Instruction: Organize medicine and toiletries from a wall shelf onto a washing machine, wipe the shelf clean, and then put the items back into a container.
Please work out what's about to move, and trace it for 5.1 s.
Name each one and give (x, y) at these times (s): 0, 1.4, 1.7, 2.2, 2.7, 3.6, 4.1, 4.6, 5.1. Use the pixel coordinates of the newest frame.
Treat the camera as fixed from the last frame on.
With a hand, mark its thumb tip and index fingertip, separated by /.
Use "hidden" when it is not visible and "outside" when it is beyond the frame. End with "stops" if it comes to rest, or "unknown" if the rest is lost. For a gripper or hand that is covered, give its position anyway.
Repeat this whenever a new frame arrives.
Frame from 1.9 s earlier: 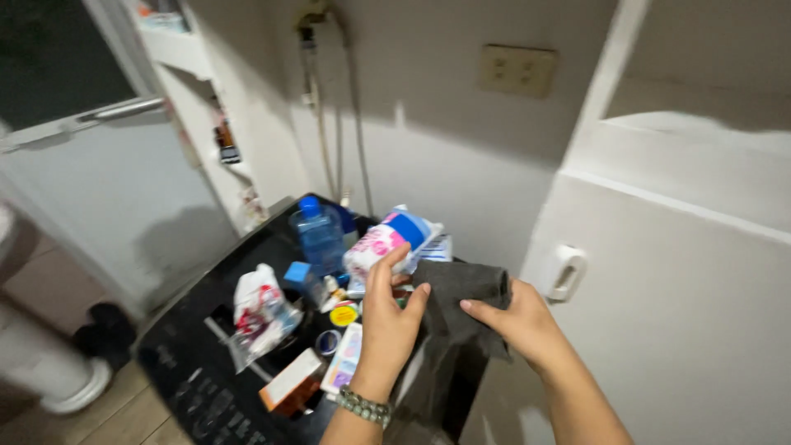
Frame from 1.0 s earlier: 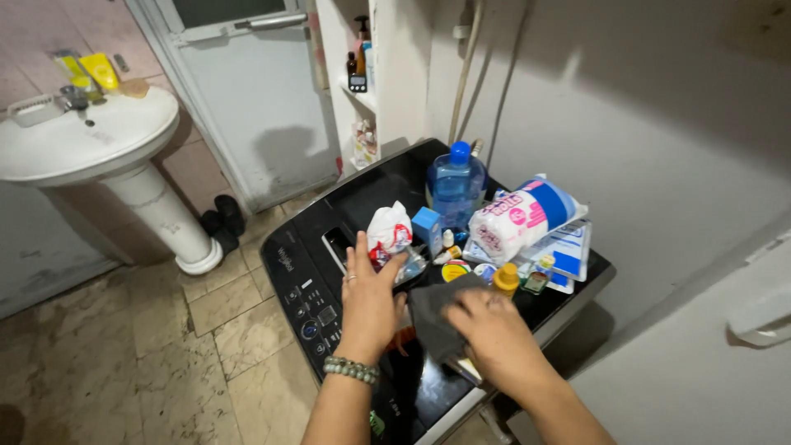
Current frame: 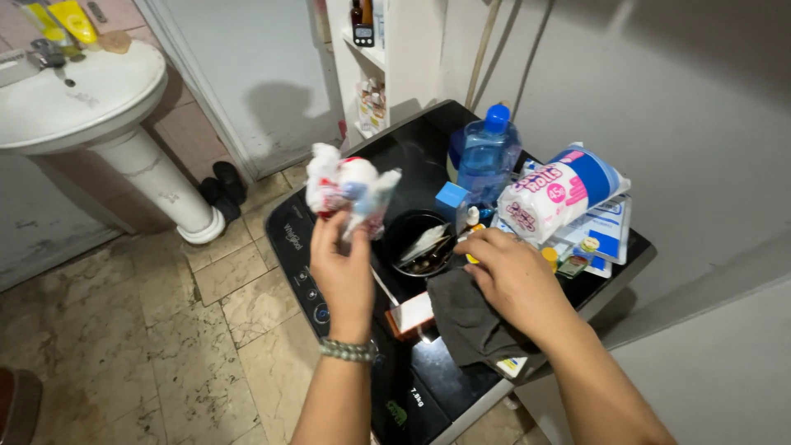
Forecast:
white and red plastic bag: (336, 180) (399, 224) (408, 231) stops
clear packet of cotton swabs with pink label: (371, 203) (409, 240) (393, 275) stops
round black container: (419, 245) (476, 247) (485, 261) (441, 302) (461, 360) (463, 348) (434, 322) (436, 321) (426, 324)
left hand: (361, 226)/(351, 212) (416, 258)/(386, 233) (397, 272)/(361, 225) (448, 336)/(385, 251) (450, 391)/(420, 304) (462, 389)/(421, 298) (444, 370)/(386, 283) (445, 362)/(390, 282) (431, 365)/(380, 286)
right hand: (467, 271)/(462, 251) (521, 282)/(523, 263) (531, 297)/(534, 279) (493, 337)/(490, 317) (486, 357)/(476, 331) (465, 342)/(463, 321) (482, 372)/(488, 352) (487, 377)/(449, 344) (470, 365)/(419, 334)

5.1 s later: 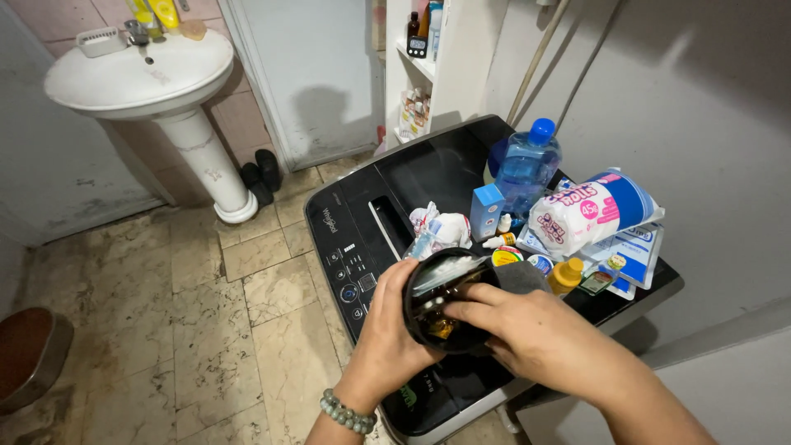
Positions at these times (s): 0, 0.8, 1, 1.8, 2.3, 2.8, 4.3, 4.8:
clear packet of cotton swabs with pink label: (425, 244) (425, 244) (425, 244) (430, 253) (447, 227) (476, 183) (411, 300) (376, 264)
round black container: (452, 300) (445, 320) (435, 317) (376, 301) (381, 271) (393, 252) (411, 270) (367, 259)
left hand: (451, 342)/(415, 260) (456, 358)/(432, 275) (453, 361)/(432, 280) (403, 347)/(365, 274) (405, 323)/(367, 254) (418, 309)/(373, 236) (433, 330)/(403, 251) (396, 314)/(348, 250)
right hand: (489, 344)/(445, 309) (471, 335)/(449, 312) (475, 344)/(448, 318) (446, 256)/(457, 241) (441, 248)/(445, 240) (513, 163)/(509, 148) (429, 298)/(422, 285) (424, 240)/(402, 217)

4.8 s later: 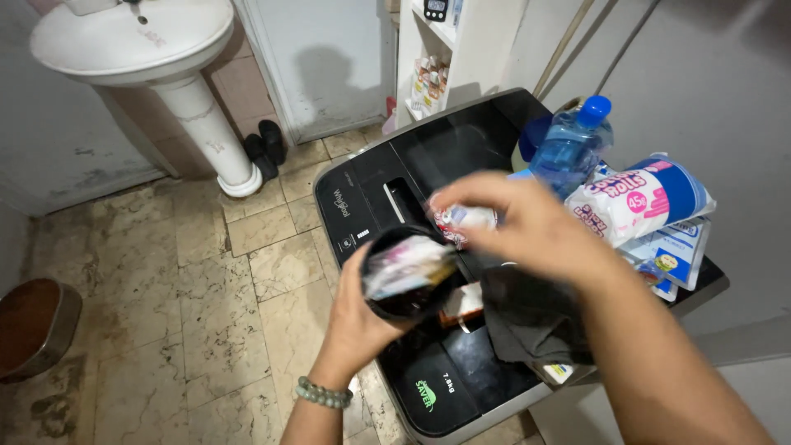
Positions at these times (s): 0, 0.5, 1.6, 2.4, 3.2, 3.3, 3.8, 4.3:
white and red plastic bag: (462, 220) (447, 208) (547, 222) (528, 256) (537, 280) (535, 276) (491, 292) (505, 296)
clear packet of cotton swabs with pink label: (405, 265) (389, 239) (490, 220) stops
round black container: (409, 274) (386, 240) (509, 224) stops
left hand: (421, 314)/(370, 242) (410, 288)/(368, 236) (441, 242)/(423, 195) (456, 242)/(449, 214) (510, 296)/(517, 274) (511, 299)/(525, 298) (478, 267)/(485, 231) (508, 279)/(505, 251)
right hand: (460, 238)/(436, 211) (456, 230)/(450, 217) (532, 258)/(557, 217) (580, 233)/(578, 216) (539, 257)/(521, 250) (558, 249)/(543, 238) (532, 281)/(513, 239) (517, 277)/(523, 264)

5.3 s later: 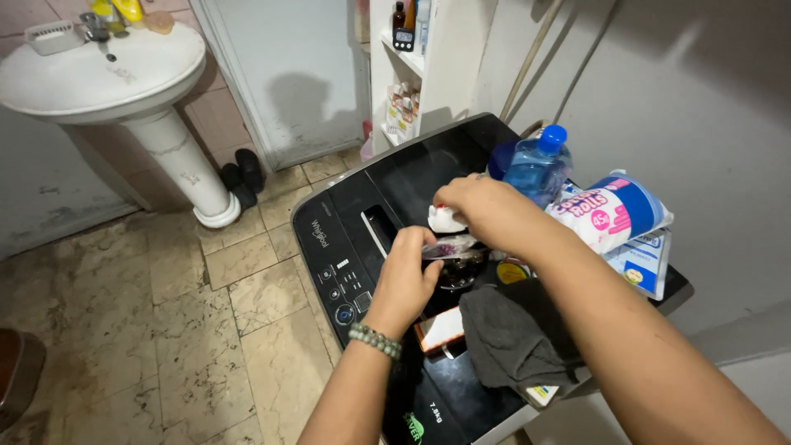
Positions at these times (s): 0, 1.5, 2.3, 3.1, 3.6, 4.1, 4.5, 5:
white and red plastic bag: (446, 218) hidden (469, 241) (461, 238) (467, 242) (466, 241) (440, 224) (600, 166)
clear packet of cotton swabs with pink label: (450, 248) (439, 249) (473, 255) (467, 254) (468, 257) (468, 254) (460, 238) (638, 192)
round black container: (457, 266) (457, 266) (457, 266) (457, 266) (457, 266) (457, 266) (455, 274) (724, 291)
left hand: (440, 263)/(430, 240) (428, 271)/(431, 239) (454, 252)/(456, 246) (444, 263)/(444, 262) (447, 255)/(452, 245) (449, 240)/(442, 232) (420, 228)/(422, 206) (601, 207)/(582, 195)
right hand: (458, 219)/(442, 207) (440, 233)/(438, 231) (480, 296)/(473, 287) (481, 290)/(478, 285) (481, 289)/(479, 284) (485, 290)/(477, 284) (490, 280)/(475, 264) (658, 270)/(634, 243)

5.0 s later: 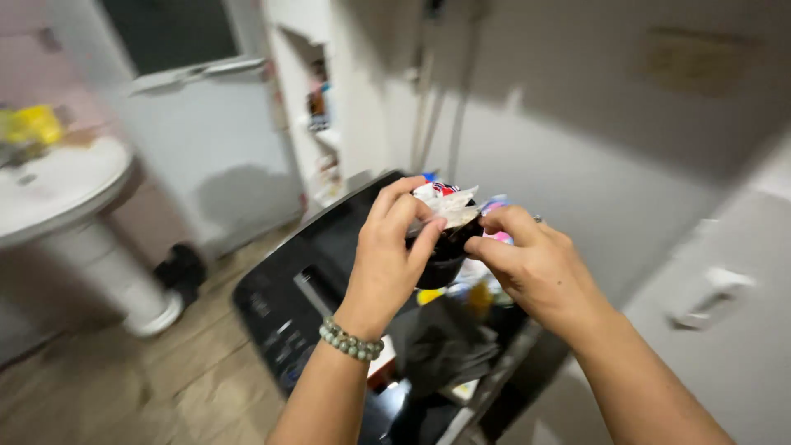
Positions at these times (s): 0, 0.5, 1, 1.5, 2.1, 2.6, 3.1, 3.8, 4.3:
dark gray cloth: (442, 346) (442, 346) (442, 346) (442, 346) (442, 346) (442, 346) (442, 346) (410, 350) (453, 270)
white and red plastic bag: (434, 195) (784, 165) outside outside outside outside hidden hidden hidden
clear packet of cotton swabs with pink label: (452, 208) outside outside outside outside hidden hidden hidden hidden
round black container: (445, 251) (726, 257) outside outside outside outside outside hidden hidden
left hand: (439, 223)/(425, 218) (788, 203)/(753, 170) outside outside outside outside (585, 277)/(591, 231) (385, 331)/(394, 312) (354, 249)/(345, 228)
right hand: (497, 260)/(472, 244) outside outside outside outside outside (640, 269)/(640, 255) (417, 391)/(407, 352) (458, 282)/(476, 270)

